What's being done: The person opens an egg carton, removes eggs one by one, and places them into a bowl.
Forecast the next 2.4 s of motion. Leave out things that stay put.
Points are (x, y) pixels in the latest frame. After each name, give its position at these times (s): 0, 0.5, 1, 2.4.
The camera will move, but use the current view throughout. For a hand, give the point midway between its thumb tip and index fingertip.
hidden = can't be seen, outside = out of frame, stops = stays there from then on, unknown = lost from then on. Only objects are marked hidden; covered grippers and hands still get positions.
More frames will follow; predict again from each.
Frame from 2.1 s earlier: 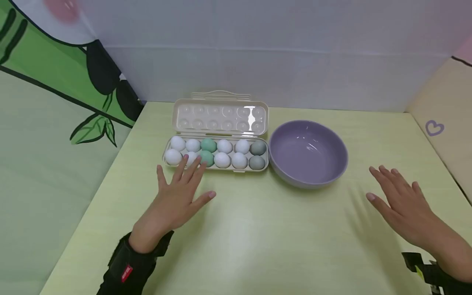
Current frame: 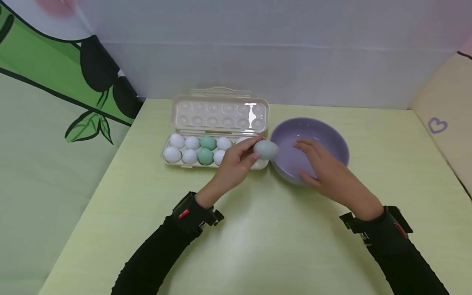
grey egg: (265, 150) (279, 163) (311, 151) (313, 152)
left hand: (255, 146) (268, 159) (253, 152) (255, 135)
right hand: (289, 160) (270, 166) (300, 154) (303, 150)

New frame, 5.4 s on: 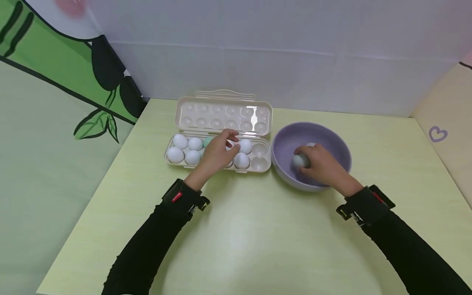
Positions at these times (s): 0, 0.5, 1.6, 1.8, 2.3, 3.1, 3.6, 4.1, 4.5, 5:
white egg: (246, 146) (246, 145) (255, 131) (268, 137) (281, 143) (316, 135) (321, 161) (318, 168) (318, 168) (321, 163)
left hand: (232, 140) (241, 142) (247, 130) (257, 134) (268, 137) (234, 138) (230, 142) (236, 145) (238, 153) (242, 156)
right hand: (290, 162) (288, 168) (283, 149) (271, 146) (271, 143) (308, 136) (313, 161) (312, 168) (311, 169) (312, 158)

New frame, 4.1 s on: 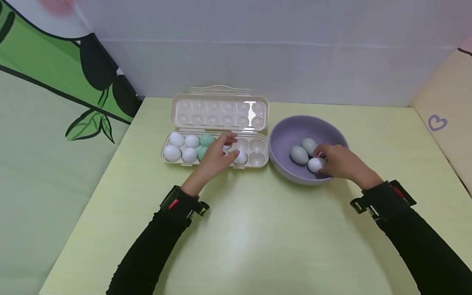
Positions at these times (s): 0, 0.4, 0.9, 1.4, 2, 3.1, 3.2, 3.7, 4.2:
white egg: (316, 165) (315, 165) (318, 160) (322, 154) (322, 154) hidden hidden hidden hidden
white egg: (240, 157) (238, 158) (242, 154) (246, 142) (269, 140) (302, 136) (300, 141) (299, 149) (298, 150)
left hand: (231, 143) (234, 150) (238, 153) (239, 138) (261, 135) (230, 131) (229, 131) (225, 135) (225, 146)
right hand: (311, 164) (310, 166) (311, 154) (299, 142) (261, 144) (293, 139) (291, 144) (291, 151) (291, 152)

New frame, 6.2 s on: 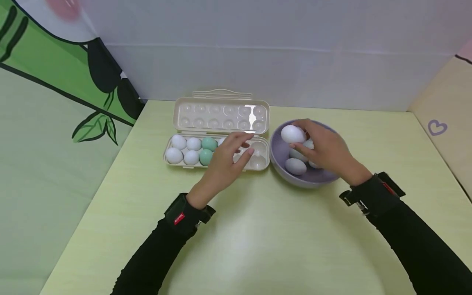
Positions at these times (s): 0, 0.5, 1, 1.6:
white egg: (293, 134) (311, 133) (300, 137) (296, 143)
left hand: (247, 143) (229, 142) (226, 145) (224, 145)
right hand: (286, 137) (305, 134) (294, 138) (291, 142)

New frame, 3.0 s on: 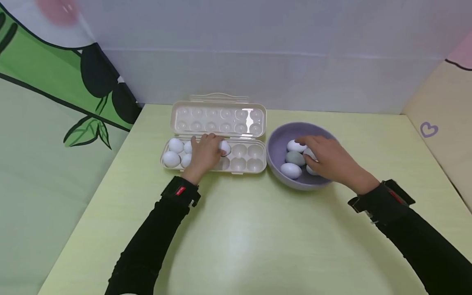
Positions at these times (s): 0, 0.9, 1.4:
white egg: (224, 147) (270, 147) (299, 125)
left hand: (219, 146) (259, 142) (231, 125)
right hand: (294, 149) (263, 148) (290, 128)

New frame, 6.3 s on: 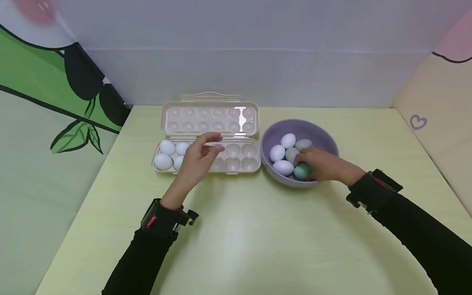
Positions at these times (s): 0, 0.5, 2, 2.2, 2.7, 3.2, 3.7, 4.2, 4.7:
green egg: (198, 159) (200, 162) (260, 148) (265, 147) (282, 135) (306, 139) (303, 146) (301, 147) (299, 151)
left hand: (214, 141) (190, 147) (251, 145) (256, 144) (245, 137) (210, 134) (198, 135) (195, 138) (191, 137)
right hand: (295, 171) (295, 168) (253, 151) (254, 149) (271, 138) (295, 140) (294, 147) (293, 148) (292, 151)

